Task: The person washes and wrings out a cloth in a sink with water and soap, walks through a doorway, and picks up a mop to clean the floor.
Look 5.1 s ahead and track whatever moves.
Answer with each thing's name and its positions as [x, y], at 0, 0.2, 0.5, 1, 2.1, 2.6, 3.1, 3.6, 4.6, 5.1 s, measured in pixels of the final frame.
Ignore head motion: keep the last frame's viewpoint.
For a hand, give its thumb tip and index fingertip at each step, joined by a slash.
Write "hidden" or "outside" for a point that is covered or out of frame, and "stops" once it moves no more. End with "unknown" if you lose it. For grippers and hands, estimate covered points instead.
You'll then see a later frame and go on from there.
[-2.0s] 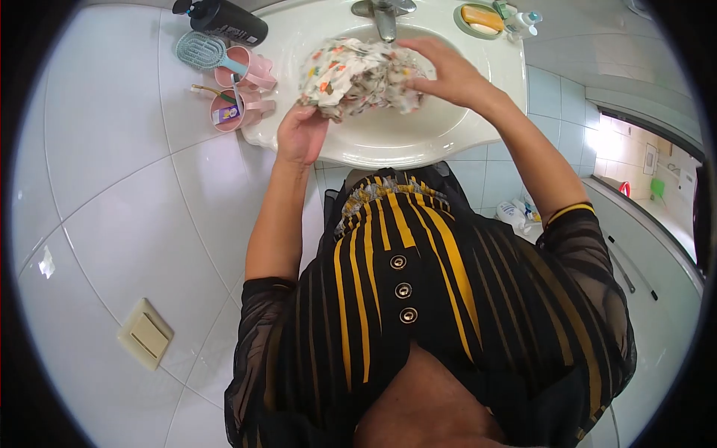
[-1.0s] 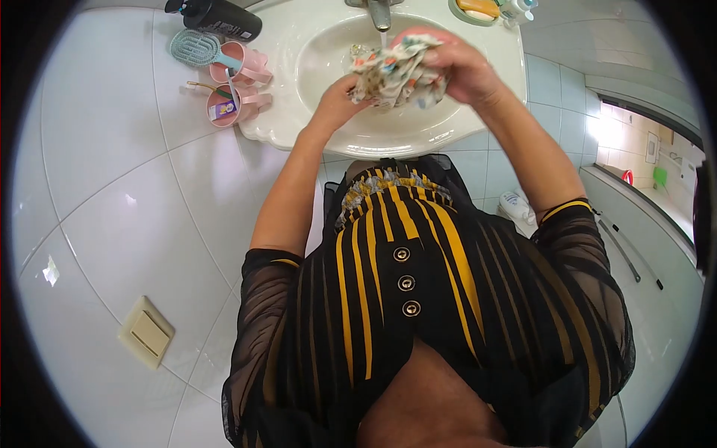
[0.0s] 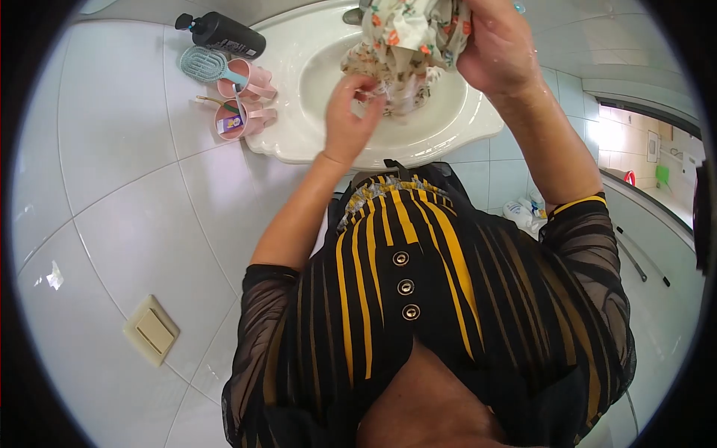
white floral-patterned cloth: [403, 47] [385, 46] [389, 42] [400, 90] [347, 51] [361, 93] [365, 77] [355, 86] [382, 86] [375, 74]
left hand: [384, 94]/[374, 85] [411, 102]/[396, 78] [312, 79]/[313, 66] [375, 160]/[373, 154] [218, 45]/[246, 12] [328, 113]/[329, 110] [303, 78]/[313, 74] [308, 81]/[322, 75] [304, 74]/[309, 62] [334, 79]/[334, 44]

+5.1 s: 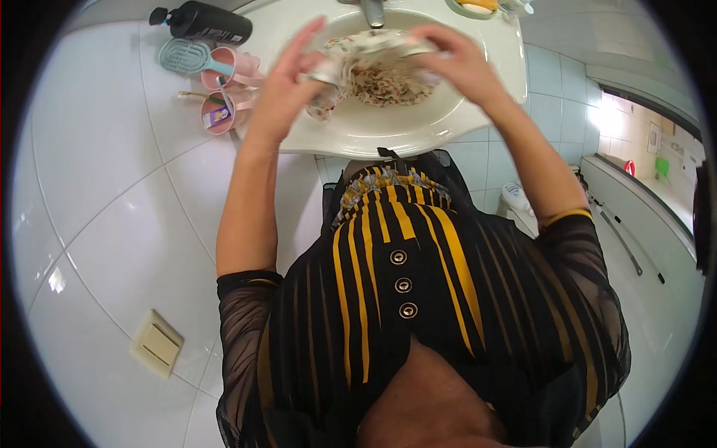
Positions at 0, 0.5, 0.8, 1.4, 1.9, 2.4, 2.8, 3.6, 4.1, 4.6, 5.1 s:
white floral-patterned cloth: [375, 67] [300, 68] [333, 67] [340, 71] [372, 73] [382, 87] [408, 73] [368, 66] [376, 83] [395, 68] [369, 54]
left hand: [328, 75]/[327, 33] [221, 64]/[222, 30] [279, 82]/[272, 66] [291, 96]/[288, 82] [353, 101]/[347, 72] [366, 110]/[374, 92] [369, 51]/[385, 1] [356, 68]/[358, 49] [370, 57]/[370, 50] [396, 38]/[397, 34] [357, 52]/[361, 36]
right hand: [416, 56]/[406, 35] [409, 94]/[404, 87] [416, 64]/[411, 65] [400, 68]/[402, 51] [445, 59]/[435, 58] [448, 71]/[440, 69] unknown

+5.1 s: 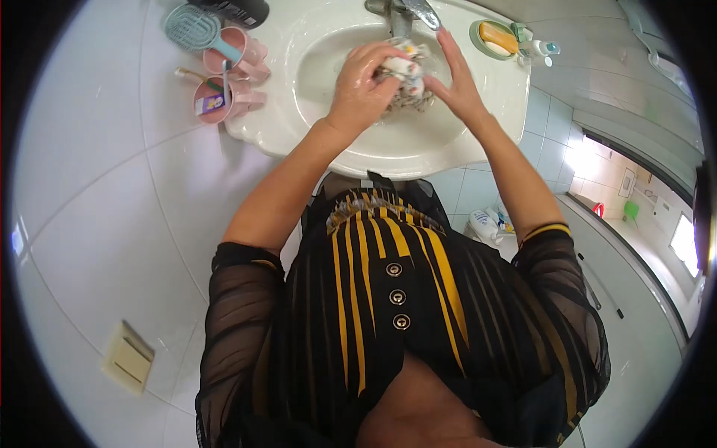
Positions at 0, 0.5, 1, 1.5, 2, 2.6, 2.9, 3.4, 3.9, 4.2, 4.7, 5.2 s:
white floral-patterned cloth: [403, 78] [461, 126] [395, 94] [393, 116] [387, 113] [399, 118] [409, 123] [399, 127] [404, 126] [401, 119] [396, 105] [409, 85]
left hand: [391, 74]/[400, 58] [563, 204]/[583, 180] [312, 107]/[312, 82] [363, 92]/[405, 102] [370, 99]/[390, 98] [396, 105]/[410, 109] [397, 106]/[401, 104] [388, 92]/[435, 104] [395, 102]/[422, 109] [396, 97]/[408, 101] [370, 108]/[406, 116] [350, 69]/[352, 54]
right hand: [426, 71]/[440, 36] [416, 130]/[418, 101] [461, 85]/[456, 75] [395, 133]/[400, 102] [439, 144]/[438, 101] [404, 71]/[396, 66] [403, 82]/[409, 69] [448, 67]/[408, 63] [390, 70]/[388, 66] [390, 66]/[394, 64] [386, 86]/[395, 47] [473, 64]/[478, 49]

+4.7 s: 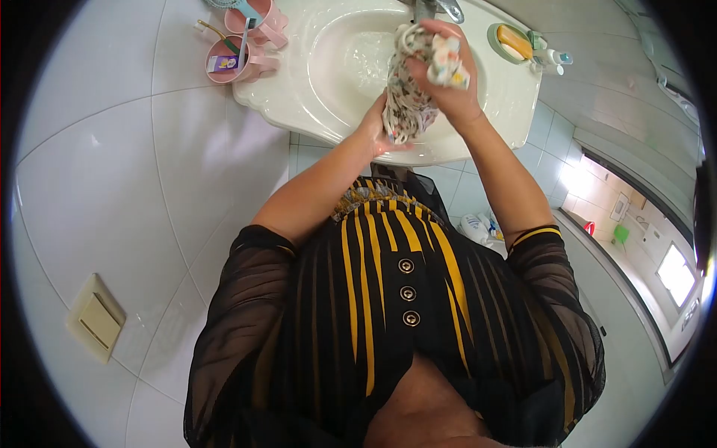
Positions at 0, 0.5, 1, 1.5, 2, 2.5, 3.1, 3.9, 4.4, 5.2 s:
white floral-patterned cloth: [414, 83] [430, 64] [495, 106] [456, 84] [459, 108] [411, 127] [422, 131] [441, 61] [554, 221] [512, 170]
left hand: [386, 85]/[419, 100] [376, 40]/[377, 29] [500, 108]/[537, 103] [498, 165]/[511, 164] [454, 53]/[452, 30] [434, 82]/[445, 96] [441, 83]/[442, 89] [428, 37]/[425, 28] [557, 213]/[588, 208] [496, 155]/[509, 149]
right hand: [411, 57]/[426, 23] [495, 53]/[500, 42] [472, 31]/[449, 32] [418, 58]/[406, 46] [435, 61]/[432, 72] [435, 45]/[419, 32] [390, 65]/[387, 65] [508, 71]/[489, 61] [528, 39]/[500, 38] [419, 77]/[415, 79]

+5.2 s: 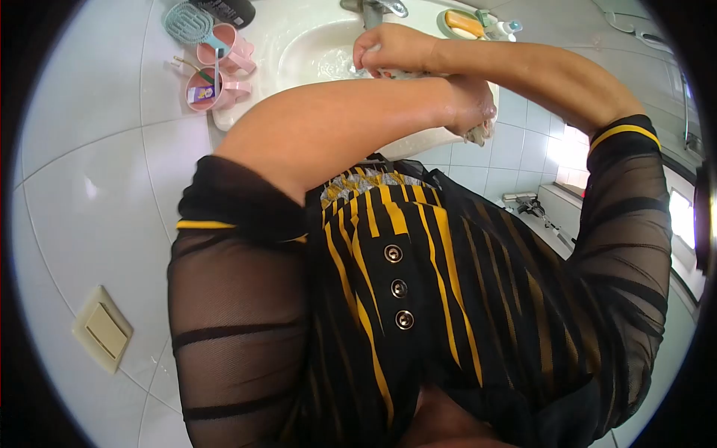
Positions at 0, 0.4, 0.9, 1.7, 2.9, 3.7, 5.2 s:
white floral-patterned cloth: [476, 130] [474, 79] [389, 75] [457, 80] [394, 146] [341, 177] [346, 259]
left hand: [459, 123]/[471, 115] [458, 99]/[462, 76] [354, 44]/[360, 45] [515, 157]/[524, 149] [392, 97]/[389, 92] [299, 183]/[304, 171] [340, 276]/[340, 272]
right hand: [367, 65]/[366, 69] [434, 47]/[408, 65] [446, 72]/[430, 65] [413, 27]/[411, 32] [340, 78]/[336, 80] [469, 130]/[462, 119] [342, 102]/[344, 101]

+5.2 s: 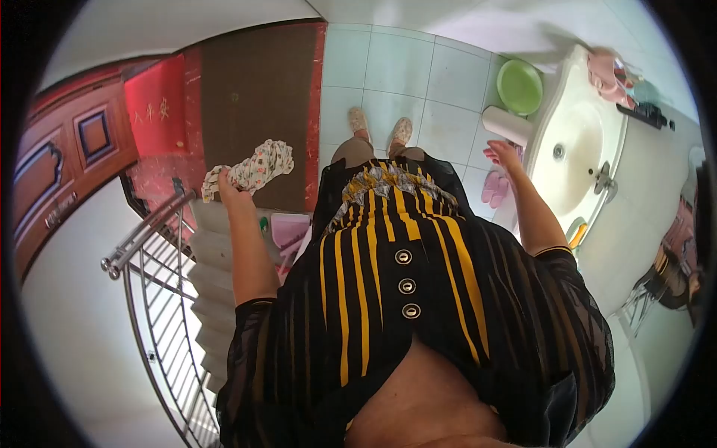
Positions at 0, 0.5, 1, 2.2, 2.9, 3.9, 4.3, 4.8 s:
white floral-patterned cloth: [253, 169] [259, 182] [221, 171] [230, 185] [108, 159] [80, 116] [76, 79] hidden
left hand: [223, 169]/[229, 165] [247, 190]/[235, 185] [201, 177]/[205, 175] [217, 201]/[223, 203] [102, 166]/[107, 169] [80, 113]/[81, 114] [75, 78]/[76, 80] [81, 55]/[82, 58]
right hand: [489, 143]/[486, 142] [471, 93]/[469, 97] [420, 95]/[421, 98] [190, 14]/[196, 16] [143, 47]/[148, 45] [110, 40]/[112, 40] outside unknown

